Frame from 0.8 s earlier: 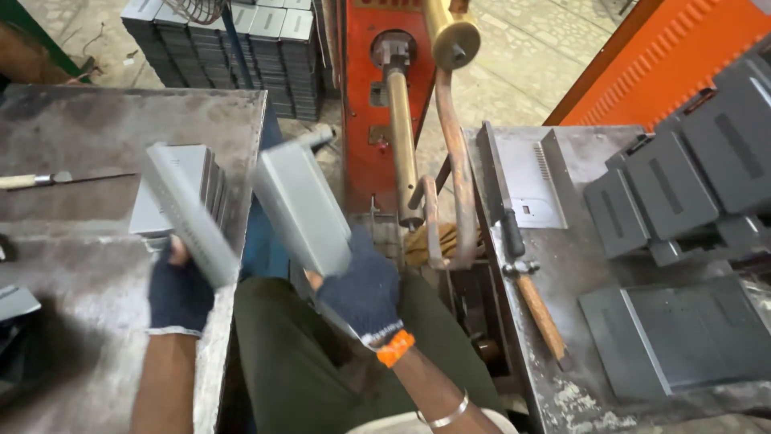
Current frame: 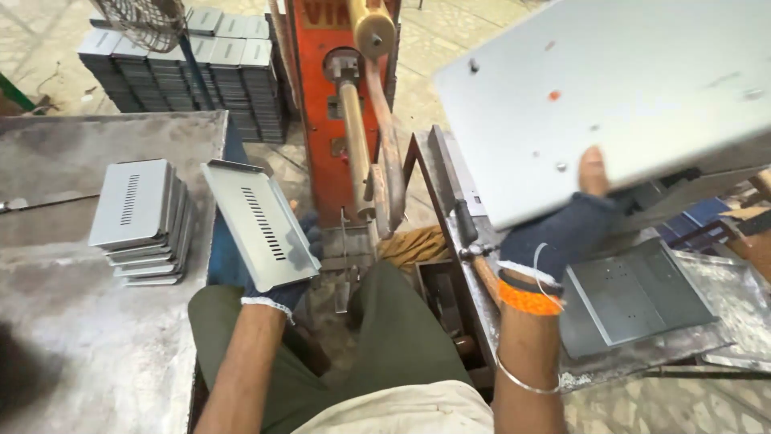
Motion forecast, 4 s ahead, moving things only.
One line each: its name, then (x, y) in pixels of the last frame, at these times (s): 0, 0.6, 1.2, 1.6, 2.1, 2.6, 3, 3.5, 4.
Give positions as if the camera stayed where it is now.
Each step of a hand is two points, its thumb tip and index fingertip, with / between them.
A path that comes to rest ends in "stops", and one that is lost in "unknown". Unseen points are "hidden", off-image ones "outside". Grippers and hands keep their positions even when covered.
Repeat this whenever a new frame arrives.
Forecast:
small vented metal panel: (260, 223) (281, 231) (296, 241) (318, 270) (345, 243) (347, 225) (346, 207) (351, 196) (352, 187)
large grey metal chassis with holes: (602, 102) (411, 176) (423, 186) (428, 187) (427, 189) (424, 181) (424, 164) (427, 156) (433, 154)
left hand: (243, 209)/(288, 201) (280, 270)/(307, 222) (293, 247)/(330, 230) (312, 274)/(348, 261) (330, 230)/(357, 247) (341, 215)/(353, 218) (403, 273)/(330, 204) (403, 261)/(334, 184) (396, 252)/(334, 176)
right hand: (588, 154)/(594, 146) (440, 199)/(435, 202) (420, 214)/(420, 209) (418, 215)/(426, 214) (423, 244)/(413, 236) (425, 236)/(420, 219) (440, 220)/(424, 198) (425, 212)/(421, 200) (421, 210)/(417, 197)

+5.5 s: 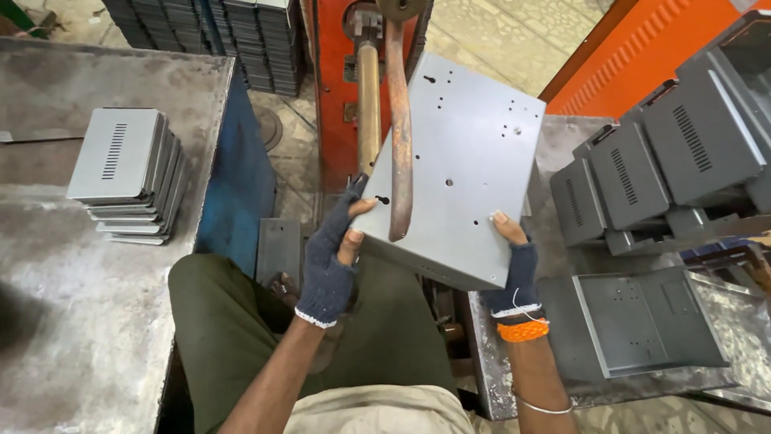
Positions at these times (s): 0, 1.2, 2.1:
small vented metal panel: (428, 265) (427, 265) (446, 256)
left hand: (363, 225)/(377, 199) (362, 226)/(367, 205) (387, 253)/(378, 211)
right hand: (500, 226)/(488, 216) (495, 215)/(494, 208) (511, 193)/(498, 194)

